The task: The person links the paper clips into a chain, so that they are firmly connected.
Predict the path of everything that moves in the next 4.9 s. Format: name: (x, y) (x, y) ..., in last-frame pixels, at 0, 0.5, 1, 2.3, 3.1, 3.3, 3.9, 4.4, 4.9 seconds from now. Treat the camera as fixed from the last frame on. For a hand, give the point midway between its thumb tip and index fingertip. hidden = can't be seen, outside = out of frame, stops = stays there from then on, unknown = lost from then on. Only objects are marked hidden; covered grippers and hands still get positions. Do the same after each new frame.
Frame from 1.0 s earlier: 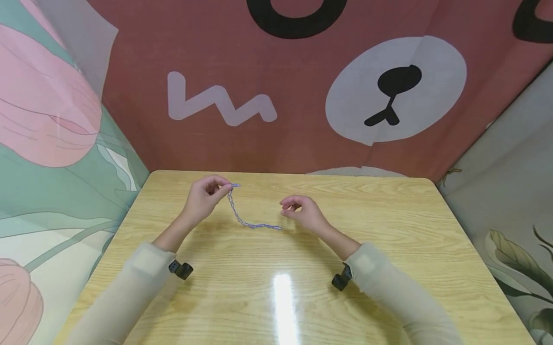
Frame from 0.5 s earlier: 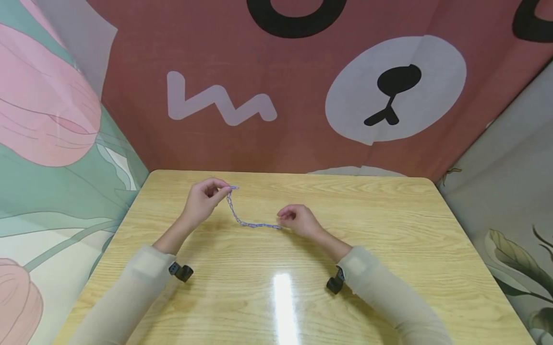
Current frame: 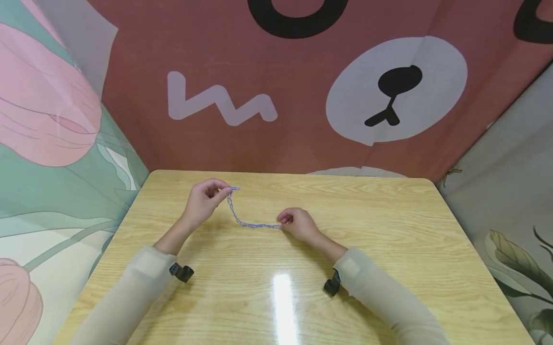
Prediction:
purple paper clip chain: (245, 224) (246, 225) (245, 224) (266, 217) (265, 213) (264, 221) (271, 219) (273, 225) (276, 223)
left hand: (232, 191) (231, 191) (232, 191) (235, 190) (236, 190) (237, 190) (246, 190) (253, 190) (265, 189)
right hand: (281, 224) (281, 226) (283, 227) (295, 204) (295, 198) (295, 198) (294, 192) (294, 197) (296, 193)

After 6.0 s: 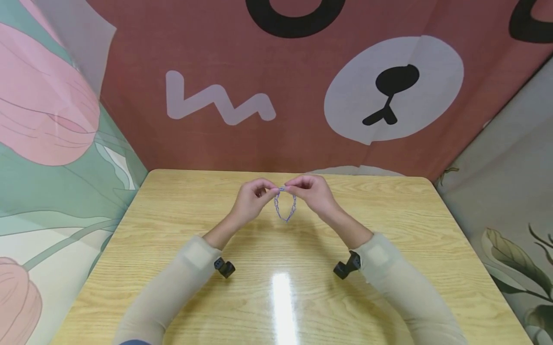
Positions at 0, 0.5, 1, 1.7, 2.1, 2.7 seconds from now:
purple paper clip chain: (286, 219) (286, 222) (283, 220) (296, 231) (296, 229) (295, 226)
left hand: (279, 191) (281, 192) (278, 190) (288, 209) (291, 205) (290, 196)
right hand: (287, 188) (287, 189) (290, 191) (304, 208) (306, 204) (306, 198)

